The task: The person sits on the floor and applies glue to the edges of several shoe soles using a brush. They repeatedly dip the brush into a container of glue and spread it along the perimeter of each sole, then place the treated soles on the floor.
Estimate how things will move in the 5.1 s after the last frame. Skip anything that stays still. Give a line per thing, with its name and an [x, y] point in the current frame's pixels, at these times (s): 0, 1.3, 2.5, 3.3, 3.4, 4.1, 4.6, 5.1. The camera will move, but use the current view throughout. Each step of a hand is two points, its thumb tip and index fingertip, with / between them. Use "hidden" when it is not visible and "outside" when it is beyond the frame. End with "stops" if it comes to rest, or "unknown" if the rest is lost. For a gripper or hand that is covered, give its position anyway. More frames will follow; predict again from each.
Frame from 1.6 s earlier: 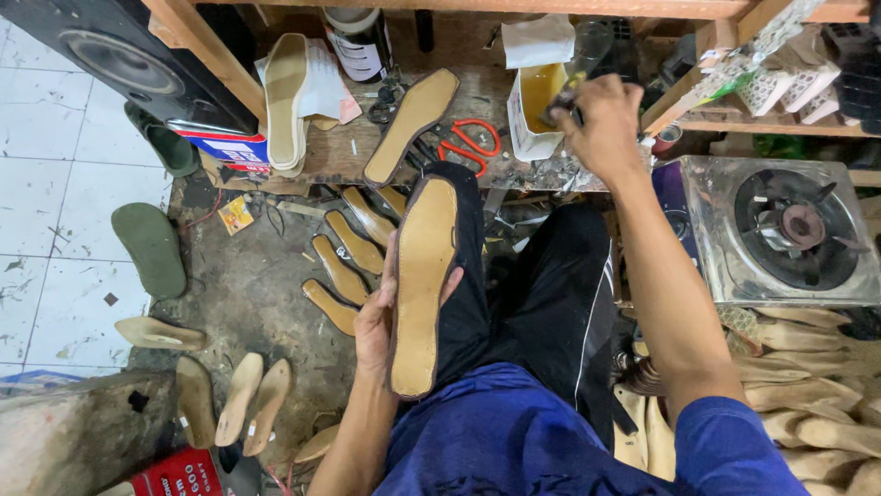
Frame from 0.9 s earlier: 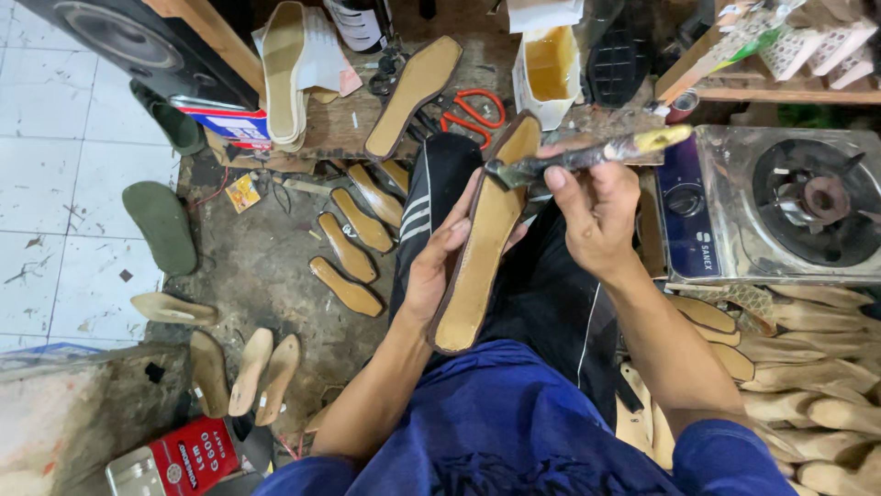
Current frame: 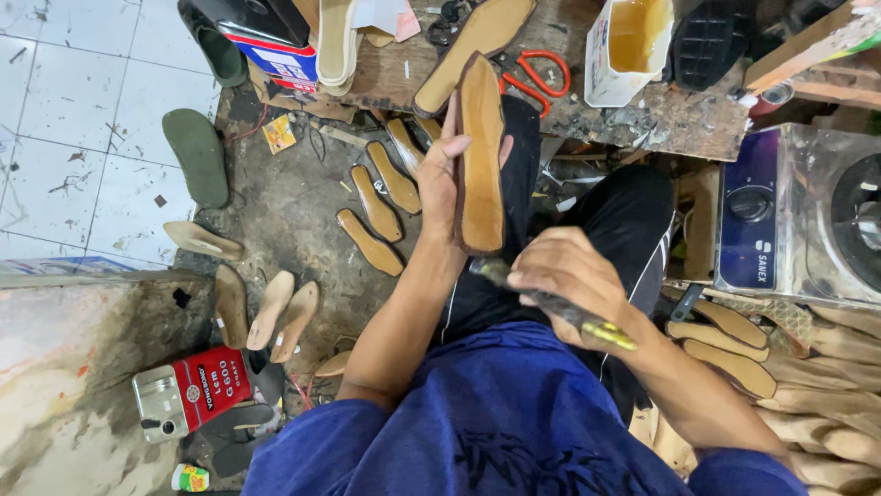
glue brush: [553, 303] [706, 73] [571, 194] [521, 289] [593, 235] [602, 165] [696, 225] [698, 209]
tan shoe sole with brown edge: [480, 154] [498, 207] [480, 186] [415, 145] [437, 146] [484, 152] [308, 276] [331, 287]
left hand: [460, 141]/[461, 85] [459, 220]/[505, 152] [474, 182]/[498, 118] [421, 149]/[393, 82] [428, 151]/[431, 84] [461, 248]/[460, 205] [339, 285]/[323, 278] [369, 305]/[369, 304]
right hand: [519, 281]/[514, 265] [660, 91]/[657, 79] [535, 208]/[529, 197] [500, 287]/[499, 270] [567, 251]/[555, 240] [616, 176]/[600, 153] [712, 228]/[693, 214] [718, 215]/[697, 210]

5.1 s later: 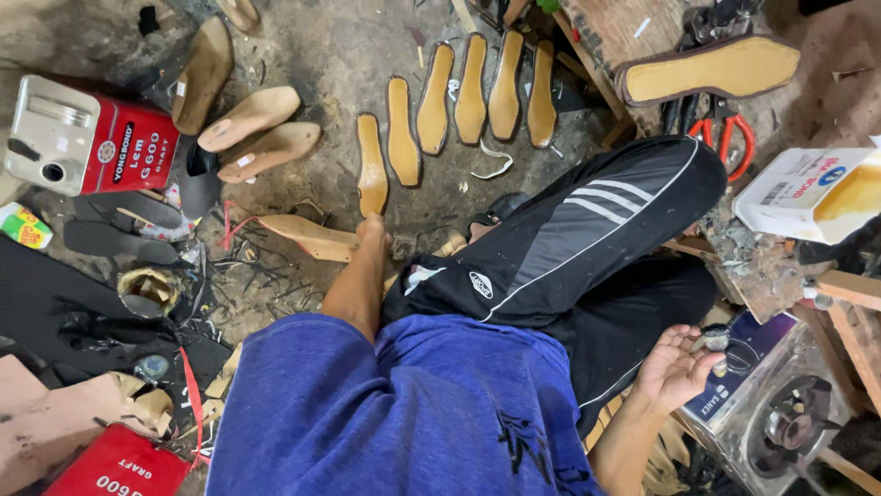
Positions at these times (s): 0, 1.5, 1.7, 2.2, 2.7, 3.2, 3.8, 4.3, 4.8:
glue brush: [716, 344] [842, 327] [862, 236] [865, 258] [855, 336] [688, 382] [658, 388] [859, 207] outside
tan shoe sole with brown edge: [370, 165] [475, 209] stops
tan shoe sole with brown edge: [708, 70] [642, 191] [652, 231] [681, 261] [747, 311] [696, 223] [685, 198] [698, 201] [685, 274]
left hand: [374, 199]/[371, 195] [617, 206]/[650, 131] [616, 241]/[659, 175] [674, 245]/[702, 193] [752, 294]/[777, 251] [698, 214]/[729, 154] [692, 172]/[731, 133] [656, 171]/[728, 167] [657, 252]/[713, 222]
right hand: [725, 361]/[715, 345] [826, 310]/[837, 299] [842, 237]/[861, 231] [840, 259]/[849, 262] [823, 317]/[825, 300] [669, 357]/[692, 351] [653, 364]/[666, 352] [829, 211]/[846, 218] [869, 296]/[868, 284]

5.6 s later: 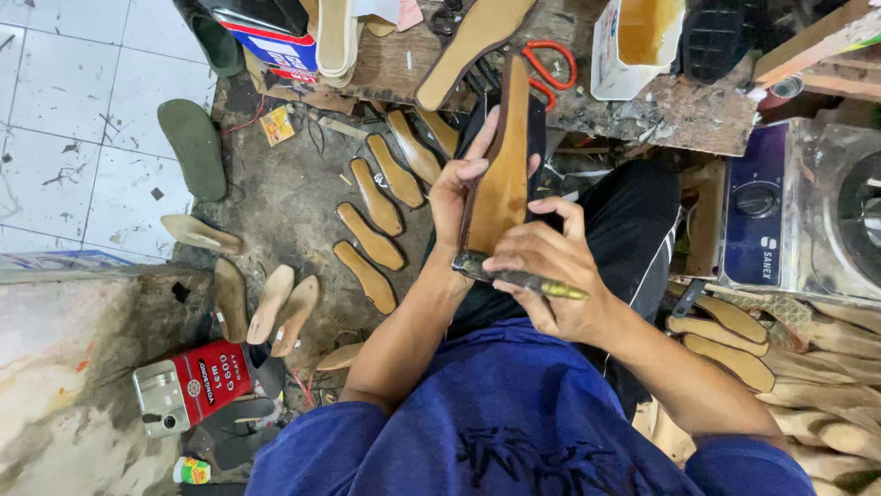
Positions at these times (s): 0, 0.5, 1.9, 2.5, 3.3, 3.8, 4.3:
glue brush: [520, 277] [557, 261] [637, 214] [647, 160] [720, 194] [712, 188] [692, 216]
tan shoe sole with brown edge: [498, 163] [461, 135] [501, 154] [479, 180] [326, 305] [326, 302] [347, 293]
left hand: [478, 163]/[505, 106] [429, 138]/[448, 72] [471, 160]/[509, 105] [441, 260]/[438, 225] [335, 323]/[343, 336] [351, 305]/[348, 308] [419, 164]/[417, 132]
right hand: [501, 280]/[495, 267] [521, 245]/[524, 231] [611, 225]/[599, 213] [663, 181]/[648, 143] [739, 201]/[714, 187] [730, 199]/[708, 190] [694, 222]/[686, 206]

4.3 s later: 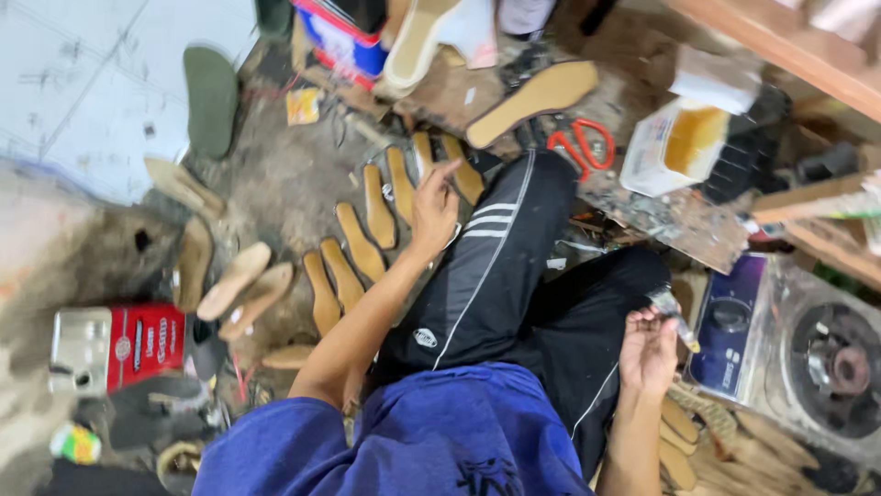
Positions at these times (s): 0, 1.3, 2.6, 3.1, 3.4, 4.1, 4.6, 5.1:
glue brush: [674, 318] [694, 155] [561, 353] [556, 356] [573, 333] [752, 157] [714, 228] [561, 346]
tan shoe sole with brown edge: [531, 103] [490, 257] [531, 205] [523, 191] [513, 190] [487, 251] [559, 268] [547, 220]
left hand: [447, 194]/[456, 165] [445, 256]/[490, 225] [530, 205]/[536, 145] [507, 184]/[522, 132] [497, 177]/[525, 138] [446, 221]/[495, 205] [533, 264]/[592, 228] [534, 219]/[564, 170]
right hand: [675, 324]/[671, 307] [680, 165]/[692, 175] [539, 339]/[545, 323] [539, 335]/[543, 321] [545, 335]/[541, 320] [719, 174]/[730, 174] [679, 228]/[673, 215] [538, 337]/[542, 325]

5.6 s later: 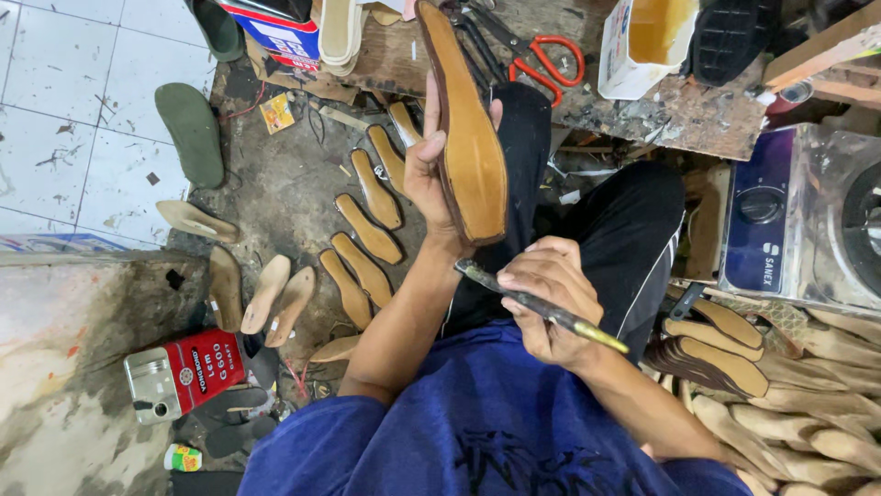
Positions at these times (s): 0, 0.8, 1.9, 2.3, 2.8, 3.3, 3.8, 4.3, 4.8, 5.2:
glue brush: [541, 306] [514, 297] [632, 161] [684, 149] [741, 235] [735, 225] [709, 202] [694, 223] [679, 221] [680, 217]
tan shoe sole with brown edge: [464, 124] [504, 155] [547, 201] [505, 185] [404, 248] [418, 258] hidden hidden hidden hidden
left hand: [438, 138]/[438, 65] [464, 140]/[526, 108] [502, 166]/[562, 158] [443, 262]/[448, 230] [393, 270]/[389, 261] [407, 295]/[409, 293] [433, 164]/[428, 138] [533, 143]/[540, 102] stops
right hand: [510, 286]/[514, 276] [506, 274]/[495, 258] [671, 176]/[616, 146] [706, 174]/[666, 138] [750, 248]/[731, 231] [749, 236]/[733, 225] [724, 216]/[702, 205] [698, 226]/[692, 211] [682, 225]/[674, 209] [681, 221]/[674, 205]

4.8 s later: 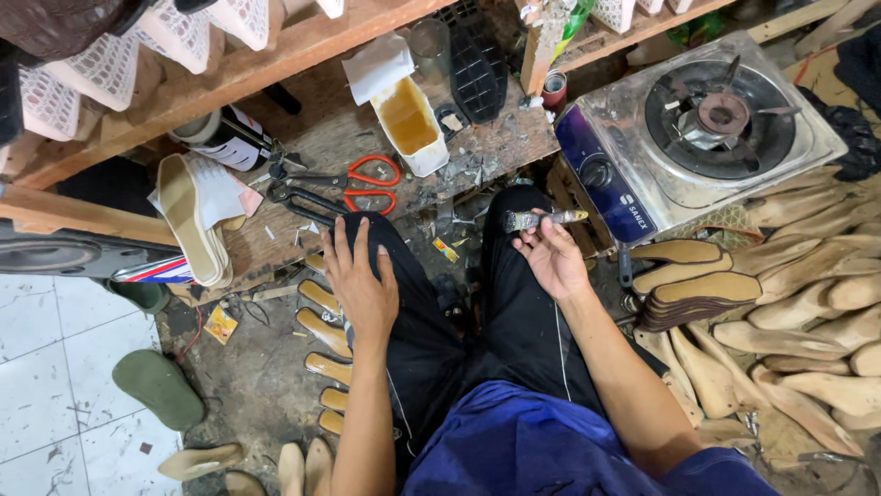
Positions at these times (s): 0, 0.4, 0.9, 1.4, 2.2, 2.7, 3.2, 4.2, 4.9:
glue brush: [545, 219] [544, 215] [600, 236] [663, 388] [733, 320] [746, 297] [744, 331] [764, 413] [707, 311]
stack of tan shoe soles: [699, 298] [699, 298] [699, 298] [699, 298] [720, 296] [722, 286] [722, 298] [714, 391] [570, 300]
left hand: [382, 250]/[363, 219] [380, 245]/[363, 217] [375, 253]/[360, 224] [355, 244]/[342, 219] [253, 283]/[238, 262] unknown
right hand: [549, 221]/[535, 213] [546, 218]/[533, 210] [595, 242]/[587, 228] [634, 362]/[674, 367] [710, 281]/[775, 332] [706, 270]/[783, 307] [705, 285]/[773, 348] [698, 375]/[785, 412] [639, 365]/[729, 277]

